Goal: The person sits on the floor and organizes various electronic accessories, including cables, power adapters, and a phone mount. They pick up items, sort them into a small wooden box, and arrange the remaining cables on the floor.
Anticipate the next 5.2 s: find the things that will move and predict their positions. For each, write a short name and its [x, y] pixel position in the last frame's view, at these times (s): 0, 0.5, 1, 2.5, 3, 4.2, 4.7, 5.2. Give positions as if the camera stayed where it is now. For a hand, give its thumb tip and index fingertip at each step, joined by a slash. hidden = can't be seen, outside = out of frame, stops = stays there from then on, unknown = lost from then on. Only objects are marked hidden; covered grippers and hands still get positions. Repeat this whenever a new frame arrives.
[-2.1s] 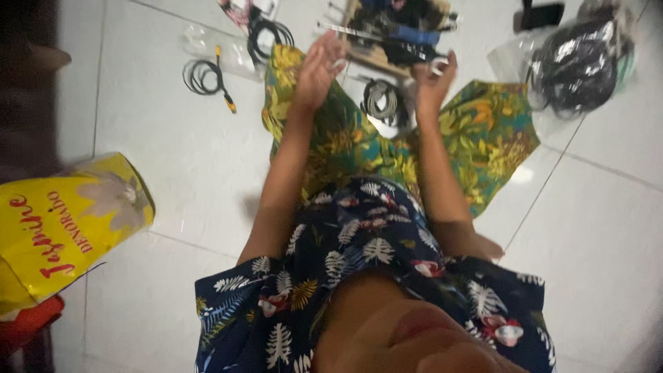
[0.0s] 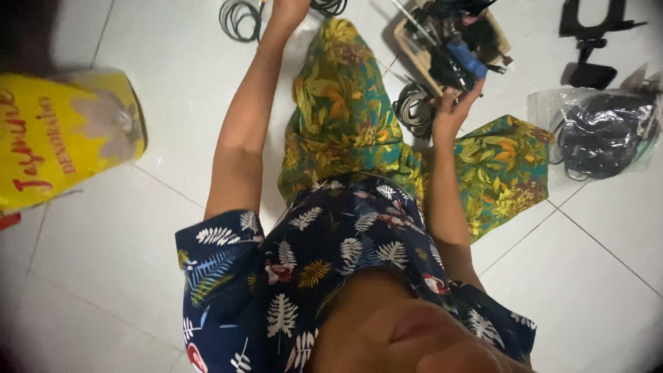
small wooden box of electronics: [453, 44] [441, 45] [438, 64] [437, 45] [437, 45] [438, 47] [439, 51] [446, 62]
coiled black cable with white plug: hidden [392, 23] [385, 57] [381, 44] [382, 47] [382, 46] [383, 50] [406, 93]
right hand: [450, 91]/[483, 80] [432, 93]/[466, 78] [436, 94]/[467, 83] [429, 84]/[463, 67] [430, 85]/[464, 68] [432, 84]/[464, 68] [432, 87]/[465, 70] [447, 110]/[475, 98]

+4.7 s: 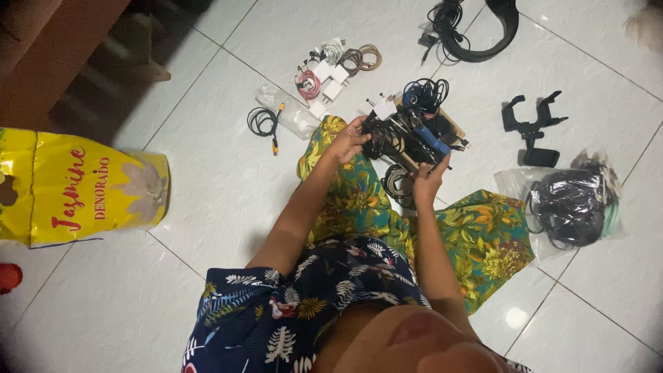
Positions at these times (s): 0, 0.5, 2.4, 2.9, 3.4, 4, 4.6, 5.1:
small wooden box of electronics: [426, 135] [432, 142] hidden [418, 154] [417, 154] [434, 145] [433, 130] [424, 115]
coiled black cable with white plug: [381, 134] [400, 165] hidden [429, 153] [424, 152] [431, 143] [427, 136] [422, 126]
left hand: [371, 137]/[373, 118] [385, 165]/[386, 142] unknown
right hand: [424, 163]/[450, 150] [437, 178]/[461, 170] unknown

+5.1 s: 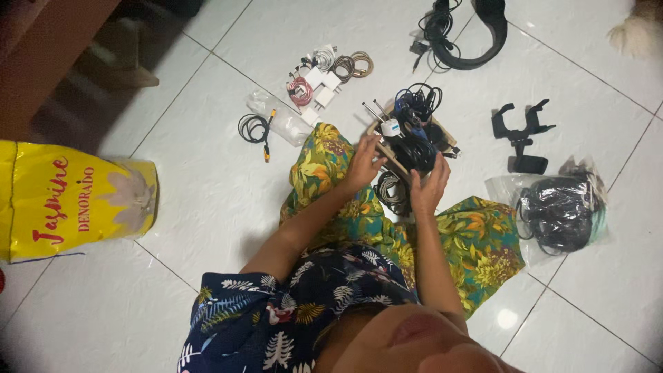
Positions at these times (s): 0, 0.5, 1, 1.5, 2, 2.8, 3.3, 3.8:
small wooden box of electronics: [414, 137] [415, 140] [414, 142] [417, 140] [416, 152] [412, 141] stops
coiled black cable with white plug: [412, 148] [413, 152] [413, 153] [416, 151] [418, 161] [412, 153] stops
left hand: [385, 160]/[381, 136] [386, 163]/[382, 138] [386, 164]/[383, 139] [381, 154]/[368, 137] [389, 171]/[373, 149] [386, 160]/[374, 140] stops
right hand: [413, 172]/[440, 153] [414, 172]/[439, 155] [414, 173]/[439, 155] [415, 172]/[442, 156] [417, 181]/[444, 166] [409, 171]/[437, 157] stops

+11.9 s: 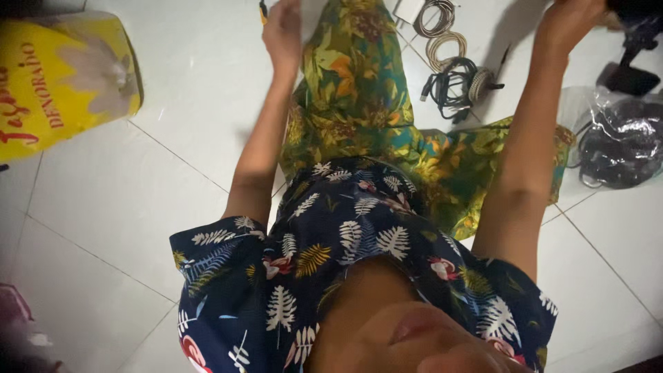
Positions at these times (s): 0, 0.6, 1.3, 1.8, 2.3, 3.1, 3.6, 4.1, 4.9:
small wooden box of electronics: hidden [532, 25] [526, 63] stops
empty clear plastic bag: hidden hidden [407, 98] [416, 90] [369, 81] [374, 88] [377, 86] [376, 82] [367, 91]
left hand: [298, 12]/[299, 4] outside [390, 122]/[396, 79] [359, 90]/[363, 84] [318, 72]/[323, 70] [301, 52]/[312, 60] [307, 63]/[311, 69] [306, 61]/[310, 69] [316, 67]/[315, 67]

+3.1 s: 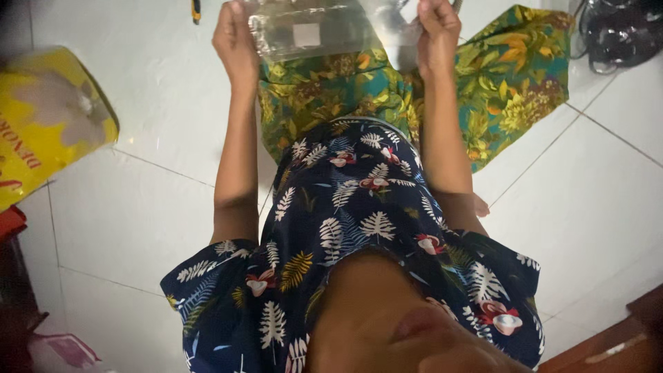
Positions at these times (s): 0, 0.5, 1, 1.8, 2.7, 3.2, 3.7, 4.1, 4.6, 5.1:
empty clear plastic bag: [334, 27] [336, 23] [334, 18] [327, 33] outside [197, 10] outside outside outside outside
coiled grey and black cables: [376, 29] [376, 29] [376, 29] [376, 29] [440, 20] [437, 13] [433, 2] outside [413, 20] [405, 8]
left hand: [236, 7]/[253, 14] [248, 18]/[256, 24] [246, 17]/[254, 25] [258, 21]/[256, 21] [176, 1]/outside [169, 5]/[172, 13] outside/[165, 13] outside [376, 25]/[373, 20] [390, 49]/[387, 42]
right hand: [425, 6]/[425, 6] [414, 22]/[419, 2] [422, 14]/[424, 5] [410, 22]/[408, 14] [444, 21]/[453, 20] unknown

